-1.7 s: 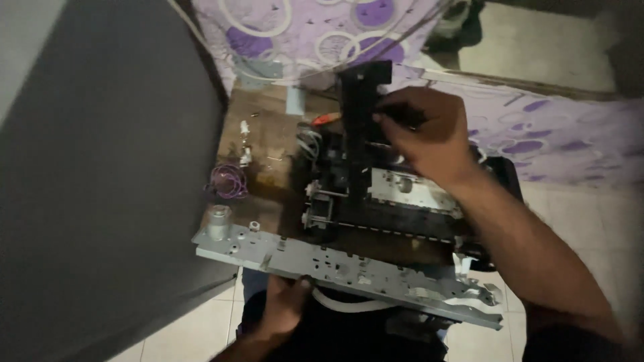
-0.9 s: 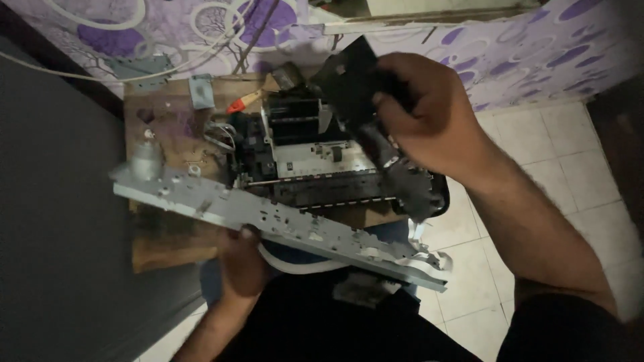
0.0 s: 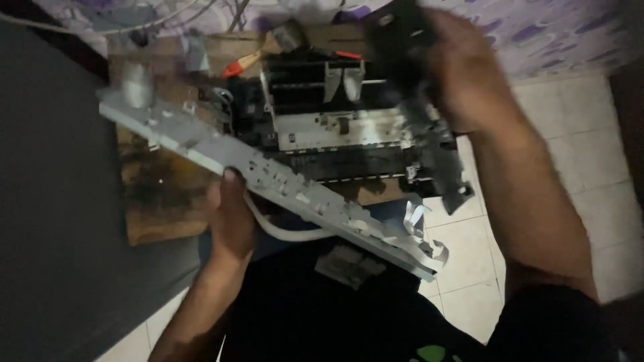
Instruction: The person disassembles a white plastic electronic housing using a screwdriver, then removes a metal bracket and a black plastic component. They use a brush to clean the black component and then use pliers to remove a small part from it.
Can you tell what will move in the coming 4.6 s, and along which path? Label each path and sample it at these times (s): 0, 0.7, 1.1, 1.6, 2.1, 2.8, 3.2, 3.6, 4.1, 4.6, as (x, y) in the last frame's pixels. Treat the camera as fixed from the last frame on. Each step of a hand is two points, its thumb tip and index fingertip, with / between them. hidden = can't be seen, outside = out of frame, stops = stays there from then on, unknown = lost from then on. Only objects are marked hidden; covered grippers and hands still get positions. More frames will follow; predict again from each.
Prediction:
long grey metal bracket with motor: (264, 179) (238, 162) (236, 164) (240, 170) (238, 158) (255, 162) (260, 170) (260, 173) (262, 175) (159, 161)
long black plastic component: (423, 111) (403, 123) (332, 164) (308, 157) (309, 139) (310, 143) (311, 138) (311, 134) (316, 130) (353, 127)
left hand: (227, 172)/(251, 165) (195, 132)/(240, 140) (196, 115)/(221, 108) (216, 106)/(230, 105) (214, 87)/(219, 89) (252, 94)/(259, 96) (249, 102)/(257, 97) (254, 111)/(270, 111) (246, 112)/(249, 114) (127, 114)/(133, 99)
right hand: (411, 53)/(394, 30) (422, 91)/(410, 84) (351, 98)/(319, 92) (331, 92)/(295, 97) (340, 74)/(299, 77) (344, 91)/(317, 81) (338, 91)/(311, 85) (345, 87)/(319, 81) (353, 85)/(325, 68) (364, 131)/(385, 95)

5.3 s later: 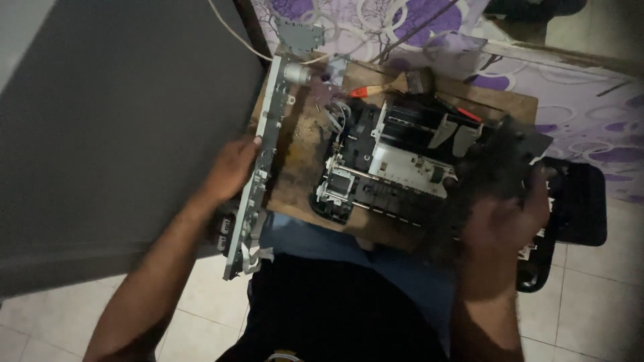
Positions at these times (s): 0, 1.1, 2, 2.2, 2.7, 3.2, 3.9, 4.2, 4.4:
long grey metal bracket with motor: (261, 166) (251, 166) (260, 157) (268, 157) (260, 151) (265, 150) stops
long black plastic component: (483, 181) (488, 182) (478, 189) (477, 190) (479, 191) (478, 194) (472, 187) stops
left hand: (258, 138)/(268, 154) (247, 127)/(242, 148) (251, 121)/(263, 118) (259, 114)/(269, 121) (256, 109)/(252, 130) (266, 110)/(259, 135) (274, 111)/(270, 130) (273, 110)/(274, 125) (271, 110)/(272, 121)
right hand: (544, 169)/(519, 135) (546, 168)/(520, 131) (501, 167)/(492, 156) (540, 172)/(496, 151) (510, 170)/(497, 157) (542, 178)/(502, 152) (530, 170)/(492, 141) (525, 171)/(488, 139) (532, 169)/(496, 141)

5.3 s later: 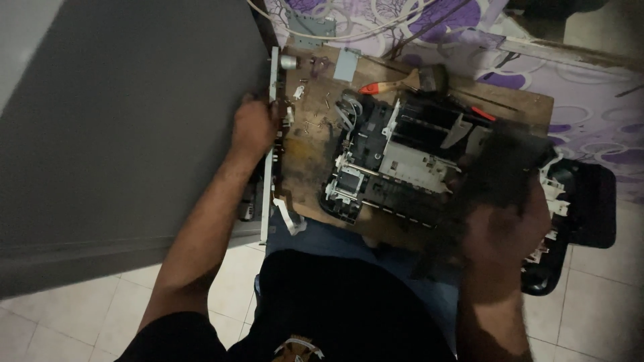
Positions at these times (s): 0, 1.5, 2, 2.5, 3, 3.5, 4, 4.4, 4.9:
long black plastic component: (481, 191) (439, 165) (378, 149) (371, 149) (374, 150) (364, 150) (341, 150) (335, 143) (329, 140)
wooden brush with red handle tip: (406, 82) (406, 82) (406, 82) (406, 82) (406, 82) (406, 82) (406, 82) (406, 82) (386, 72)
left hand: (274, 105)/(270, 114) (282, 105)/(265, 107) (344, 161)/(354, 184) (345, 173)/(363, 172) (368, 176)/(370, 167) (370, 180)/(371, 157) (341, 166)/(344, 145) (337, 153)/(342, 140) (328, 157)/(332, 137)
right hand: (535, 171)/(502, 143) (478, 135)/(457, 129) (425, 102)/(410, 91) (409, 113)/(382, 91) (414, 112)/(387, 83) (404, 127)/(389, 104) (440, 57)/(451, 20) (401, 81)/(403, 75) (407, 91)/(406, 76)

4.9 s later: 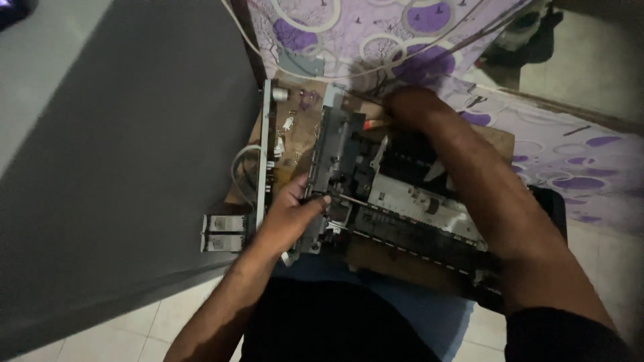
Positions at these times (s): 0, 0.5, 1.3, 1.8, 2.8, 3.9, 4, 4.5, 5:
long black plastic component: (328, 178) (326, 182) (368, 192) (409, 217) (454, 201) (421, 177) (421, 179) (387, 161) (385, 157)
wooden brush with red handle tip: (388, 123) (398, 124) outside outside outside hidden hidden hidden (538, 322)
left hand: (328, 195)/(330, 175) (325, 201)/(329, 180) (367, 214)/(371, 184) (400, 240)/(411, 218) (442, 222)/(450, 195) (414, 200)/(415, 170) (412, 201)/(414, 170) (394, 181)/(387, 158) (385, 175)/(382, 163)
right hand: (392, 126)/(391, 112) (407, 119)/(402, 113) (456, 171)/(464, 147) (477, 217)/(465, 194) (470, 279)/(479, 262) (430, 242)/(435, 231) (421, 232)/(430, 221) (469, 225)/(485, 219) (392, 241)/(410, 236)

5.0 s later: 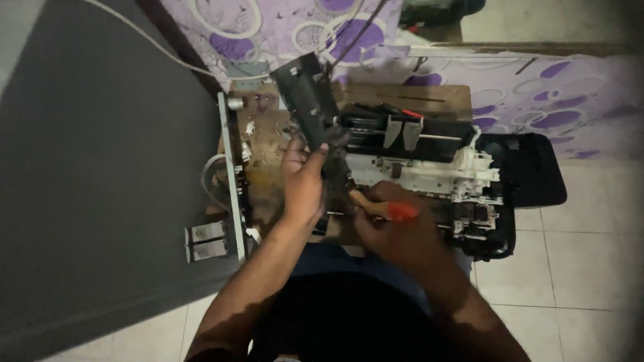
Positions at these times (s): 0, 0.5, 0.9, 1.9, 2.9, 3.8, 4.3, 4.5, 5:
long black plastic component: (320, 131) (319, 126) (325, 128) (343, 137) (329, 132) (324, 132) (316, 126) (318, 128) (323, 131)
wooden brush with red handle tip: (367, 204) (379, 206) (386, 192) (392, 188) (380, 194) (382, 201) (370, 183) (385, 192) (372, 190)
left hand: (324, 147)/(320, 137) (322, 141)/(317, 131) (330, 141)/(325, 133) (334, 146)/(334, 133) (324, 145)/(330, 137) (323, 141)/(328, 157) (316, 140)/(317, 157) (315, 141)/(318, 157) (324, 143)/(322, 162)
right hand: (344, 206)/(360, 197) (358, 200)/(363, 194) (363, 187)/(370, 186) (376, 181)/(383, 177) (362, 192)/(369, 180) (362, 186)/(361, 190) (359, 180)/(362, 174) (368, 187)/(373, 185) (360, 185)/(362, 177)

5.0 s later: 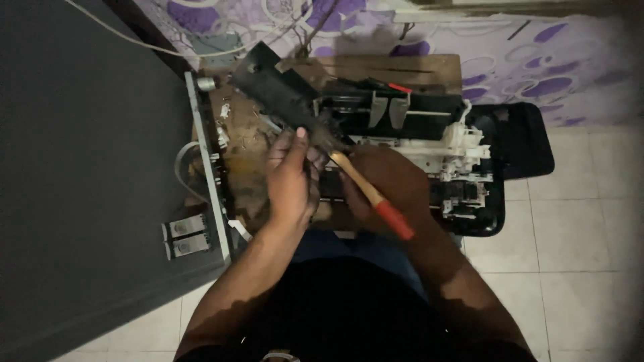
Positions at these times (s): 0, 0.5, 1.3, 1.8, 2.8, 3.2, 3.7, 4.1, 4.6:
long black plastic component: (300, 113) (290, 111) (299, 143) (307, 144) (299, 131) (298, 121) (306, 120) (301, 130) (309, 132)
wooden brush with red handle tip: (356, 179) (360, 181) (398, 148) (368, 170) (373, 187) (376, 191) (368, 210) (387, 197) (373, 192)
left hand: (302, 126)/(301, 148) (287, 126)/(293, 142) (295, 144)/(317, 148) (315, 140)/(324, 147) (302, 117)/(315, 118) (292, 131)/(306, 116) (310, 117)/(317, 117) (314, 122)/(317, 118) (336, 126)/(328, 136)
right hand: (343, 173)/(344, 165) (354, 167)/(359, 162) (364, 140)/(374, 133) (343, 164)/(348, 154) (350, 196)/(353, 187) (355, 181)/(350, 174) (351, 181)/(355, 165) (355, 188)/(361, 178) (349, 180)/(350, 179)

